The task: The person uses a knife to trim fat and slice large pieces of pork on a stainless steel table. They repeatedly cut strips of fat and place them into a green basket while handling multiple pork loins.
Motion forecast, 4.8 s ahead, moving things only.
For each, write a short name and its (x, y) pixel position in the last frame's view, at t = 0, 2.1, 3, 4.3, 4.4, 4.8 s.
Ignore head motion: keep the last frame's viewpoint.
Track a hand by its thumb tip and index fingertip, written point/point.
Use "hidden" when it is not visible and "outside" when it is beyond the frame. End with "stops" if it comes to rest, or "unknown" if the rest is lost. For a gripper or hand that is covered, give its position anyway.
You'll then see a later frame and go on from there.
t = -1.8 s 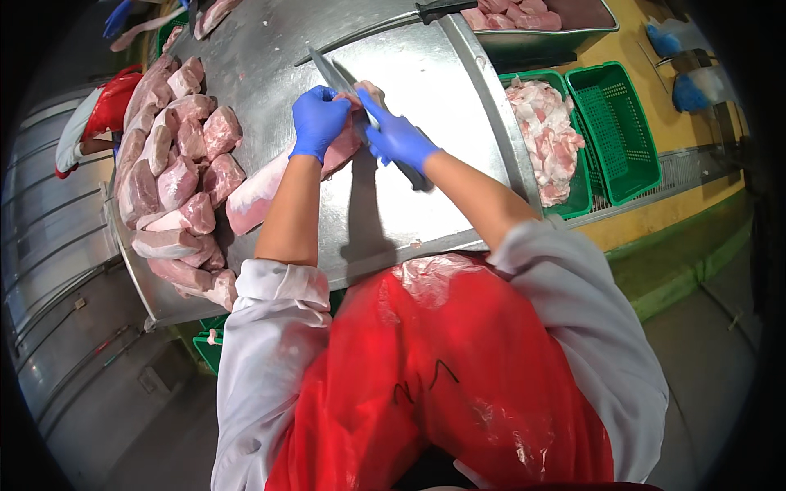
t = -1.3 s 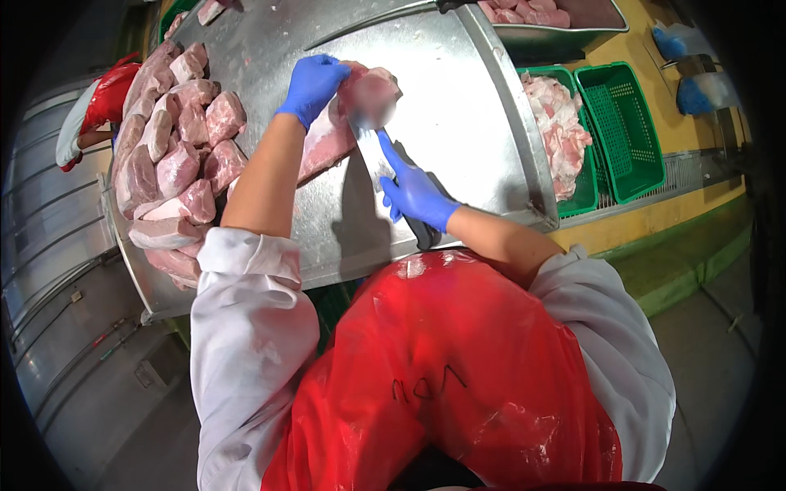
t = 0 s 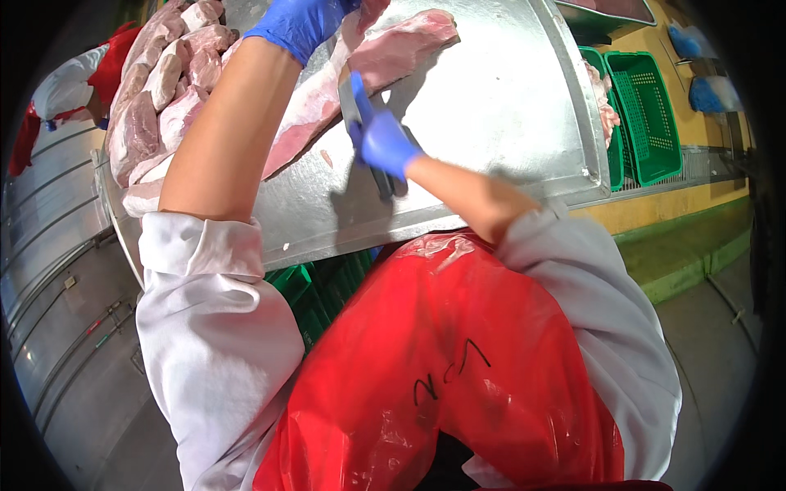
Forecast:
black-handled butcher knife: (359, 133) (290, 183) (261, 209) (535, 154) (495, 154) (531, 98)
long strip of pork fat and meat: (359, 22) (207, 93) (197, 2) (381, 147) (389, 149) (410, 119)
right hand: (356, 126)/(360, 79) (291, 187)/(286, 150) (287, 225)/(274, 193) (546, 175)/(540, 142) (526, 171)/(514, 141) (555, 116)/(538, 89)

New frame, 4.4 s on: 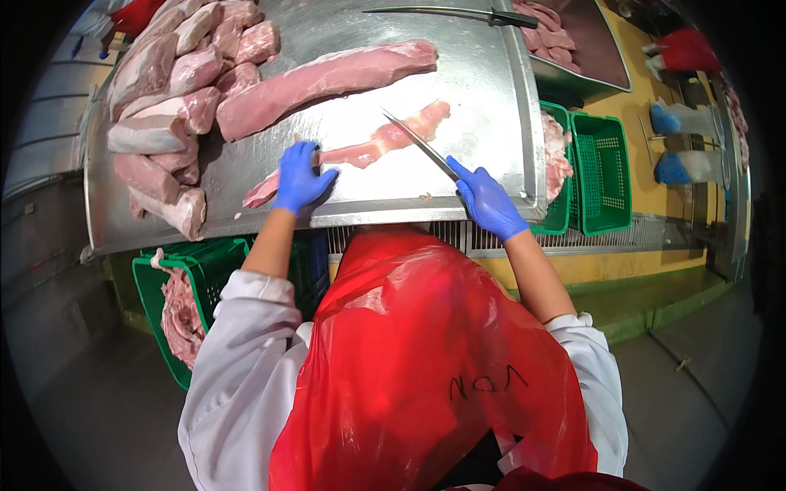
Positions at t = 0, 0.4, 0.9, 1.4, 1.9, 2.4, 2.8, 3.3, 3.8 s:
black-handled butcher knife: (443, 166) (486, 126) (390, 186) (370, 168) (463, 140) (468, 137) (426, 122) (435, 129) (409, 108)
long strip of pork fat and meat: (354, 152) (379, 130) (395, 123) (422, 108) (422, 108) (445, 94) (420, 108) (381, 129) (418, 145)
left hand: (335, 166)/(319, 143) (319, 183)/(312, 175) (325, 197)/(319, 195) (238, 196)/(235, 196) (166, 314)/(155, 320) (410, 121)/(406, 119) (422, 172)/(422, 165) (339, 168)/(339, 168) (421, 210)/(419, 210)
right hand: (468, 184)/(462, 158) (504, 144)/(494, 120) (423, 203)/(406, 182) (401, 187)/(384, 164) (491, 172)/(483, 144) (488, 172)/(485, 145) (450, 149)/(442, 123) (465, 155)/(454, 129) (435, 132)/(427, 107)

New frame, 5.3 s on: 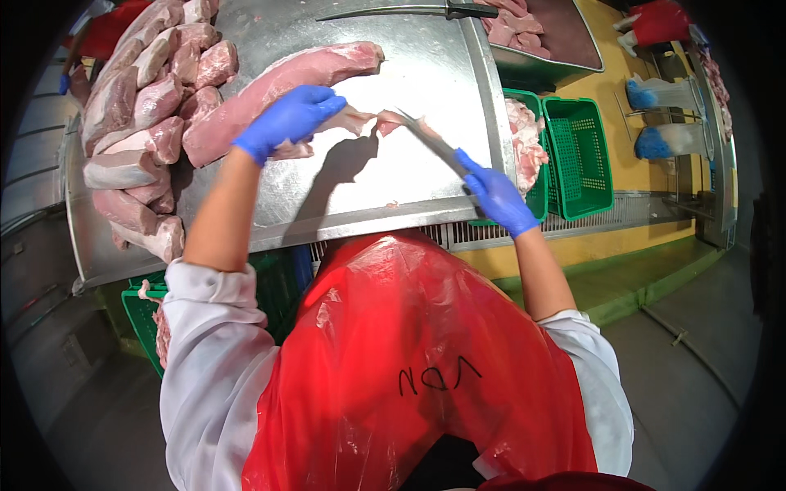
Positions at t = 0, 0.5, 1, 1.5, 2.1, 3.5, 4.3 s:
black-handled butcher knife: (447, 153) (445, 136) (366, 160) (337, 166) (362, 157) (572, 204) (480, 135)
long strip of pork fat and meat: (344, 119) (285, 93) (327, 144) (321, 149) (330, 151) (541, 88) hidden
left hand: (342, 107)/(338, 121) (306, 134)/(309, 105) (322, 195)/(322, 195) (326, 200)/(321, 200) (348, 202)/(345, 199) (481, 100)/(474, 93) (248, 190)/(247, 191)
right hand: (466, 178)/(459, 152) (468, 162)/(463, 137) (398, 180)/(387, 156) (370, 179)/(353, 156) (396, 171)/(383, 145) (573, 232)/(556, 220) (485, 163)/(475, 155)

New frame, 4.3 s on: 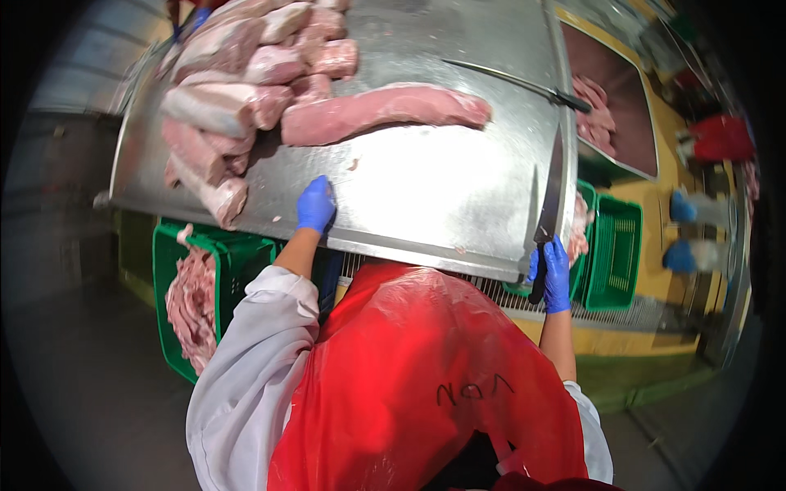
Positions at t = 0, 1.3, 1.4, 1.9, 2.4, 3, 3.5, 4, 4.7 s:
black-handled butcher knife: (549, 215) (525, 180) (525, 172) (496, 113) (513, 142) (493, 142) (527, 238) (495, 145) (480, 198)
long pork loin: (384, 107) (424, 191) (425, 192) (433, 184) (428, 182) (426, 183) (429, 184) (429, 177) (420, 180)
left hand: (326, 188)/(325, 188) (425, 218)/(412, 183) (422, 217)/(408, 184) (436, 199)/(429, 180) (421, 204)/(419, 176) (419, 199)/(420, 174) (422, 148)/(407, 137) (448, 126)/(445, 129) (463, 106)/(455, 112)
right hand: (546, 240)/(539, 231) (516, 193)/(518, 195) (516, 185)/(517, 187) (498, 124)/(502, 95) (530, 155)/(514, 126) (509, 163)/(502, 134) (535, 252)/(532, 217) (494, 159)/(508, 132) (479, 195)/(481, 161)

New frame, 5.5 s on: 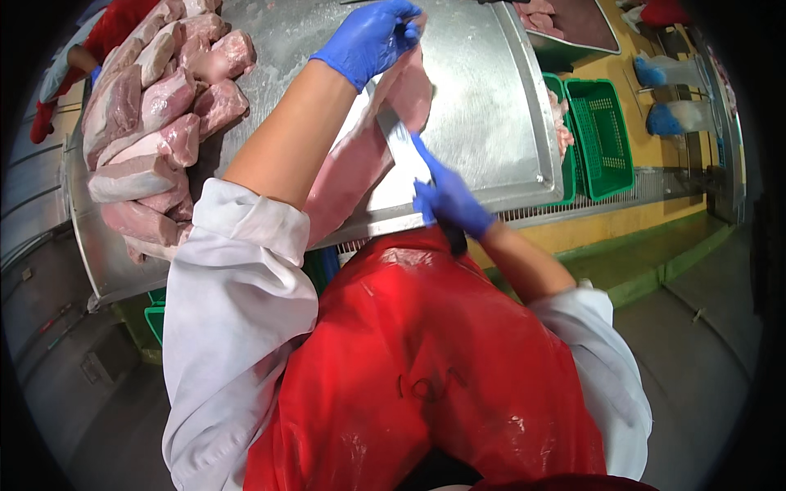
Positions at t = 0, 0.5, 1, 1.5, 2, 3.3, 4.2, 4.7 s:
black-handled butcher knife: (410, 162) (381, 162) (353, 157) (422, 107) (436, 80) (449, 125) (465, 153) (385, 55)
long pork loin: (362, 153) (338, 179) (347, 175) (347, 175) (401, 128) (406, 128) (377, 153) (419, 130)
long strip of pork silverskin: (391, 71) (367, 110) (80, 261) hidden hidden hidden hidden hidden
thin pink pork trimming: hidden hidden hidden hidden hidden hidden (359, 82) (351, 100)
left hand: (414, 11)/(415, 17) outside/(364, 8) (47, 360)/(44, 355) (190, 363)/(178, 363) (407, 89)/(398, 95) (408, 68)/(407, 74) (329, 71)/(326, 75) (395, 147)/(393, 138)
right hand: (414, 173)/(414, 130) (385, 169)/(387, 126) (354, 169)/(356, 125) (420, 116)/(436, 78) (432, 91)/(454, 56) (448, 127)/(448, 89) (463, 170)/(468, 126) (395, 67)/(386, 31)

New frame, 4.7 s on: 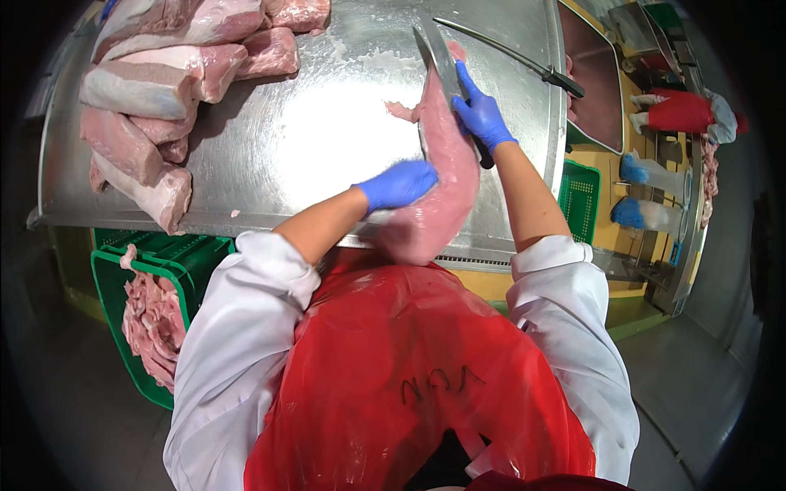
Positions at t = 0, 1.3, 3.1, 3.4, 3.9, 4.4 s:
black-handled butcher knife: (451, 86) (480, 135) (433, 209) (429, 250) (490, 289) (457, 247)
long pork loin: (450, 166) (465, 179) (447, 167) (447, 167) (447, 167) (442, 161)
thin pink pork trimming: (403, 112) (463, 139) hidden (125, 329) hidden hidden
left hand: (426, 173)/(424, 163) (499, 95)/(488, 91) unknown
right hand: (455, 101)/(462, 65) (477, 149)/(477, 118) (443, 238)/(447, 197) (438, 289)/(445, 256) (476, 315)/(503, 289) (446, 268)/(475, 246)

